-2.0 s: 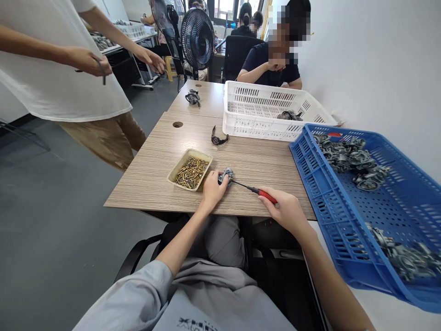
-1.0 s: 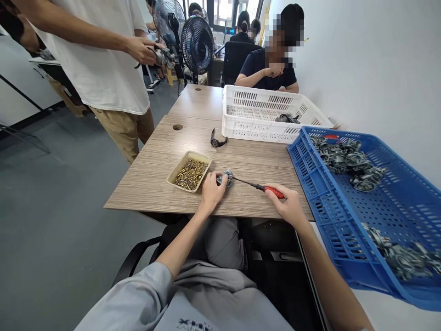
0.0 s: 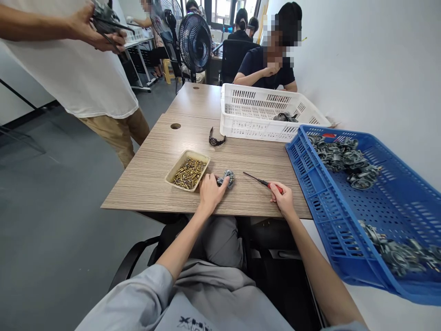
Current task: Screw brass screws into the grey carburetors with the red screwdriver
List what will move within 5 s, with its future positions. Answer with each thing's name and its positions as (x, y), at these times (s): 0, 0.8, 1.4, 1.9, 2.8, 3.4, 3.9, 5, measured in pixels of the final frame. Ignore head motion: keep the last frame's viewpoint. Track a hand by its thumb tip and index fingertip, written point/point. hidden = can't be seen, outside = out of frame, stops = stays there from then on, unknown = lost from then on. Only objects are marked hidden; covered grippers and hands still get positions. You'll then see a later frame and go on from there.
left hand: (227, 177)/(220, 179) (231, 185)/(221, 175) (230, 187)/(224, 175) (230, 185)/(222, 173) (224, 178)/(217, 167) (223, 179)/(220, 167) (219, 176)/(222, 168) (224, 192)/(223, 177)

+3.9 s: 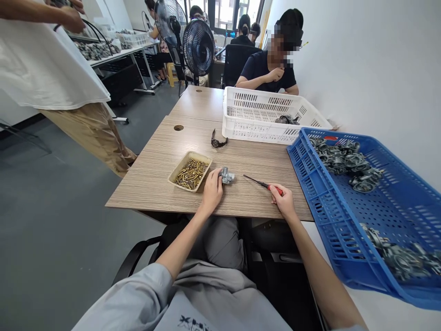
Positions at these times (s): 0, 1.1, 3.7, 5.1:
left hand: (220, 176)/(224, 169) (225, 193)/(224, 178) (191, 164)/(193, 166) (200, 169)/(200, 170)

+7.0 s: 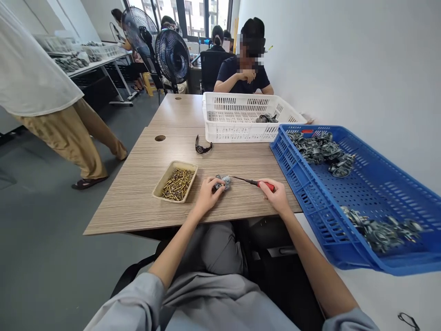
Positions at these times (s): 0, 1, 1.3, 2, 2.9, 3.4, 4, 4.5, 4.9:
red-handled screwdriver: (254, 183) (249, 193) (247, 195) (245, 197) (246, 195) stops
right hand: (259, 183)/(255, 184) (255, 193)/(252, 197) (251, 198)/(251, 201) (249, 201)/(247, 194) (252, 201)/(254, 197) (251, 200)/(255, 198) (251, 199)/(253, 198) stops

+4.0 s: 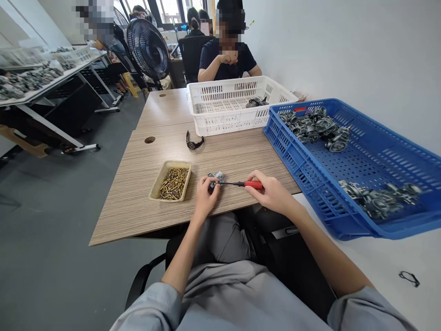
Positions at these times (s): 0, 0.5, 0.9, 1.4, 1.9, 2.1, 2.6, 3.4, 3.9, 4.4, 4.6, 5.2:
left hand: (218, 184)/(219, 181) (217, 184)/(218, 181) (217, 183)/(218, 181) (217, 184)/(218, 181) (216, 183)/(218, 181) (216, 183)/(217, 180) (215, 183)/(216, 180) (216, 184)/(214, 177) (217, 183)/(209, 173) (217, 184)/(210, 178) stops

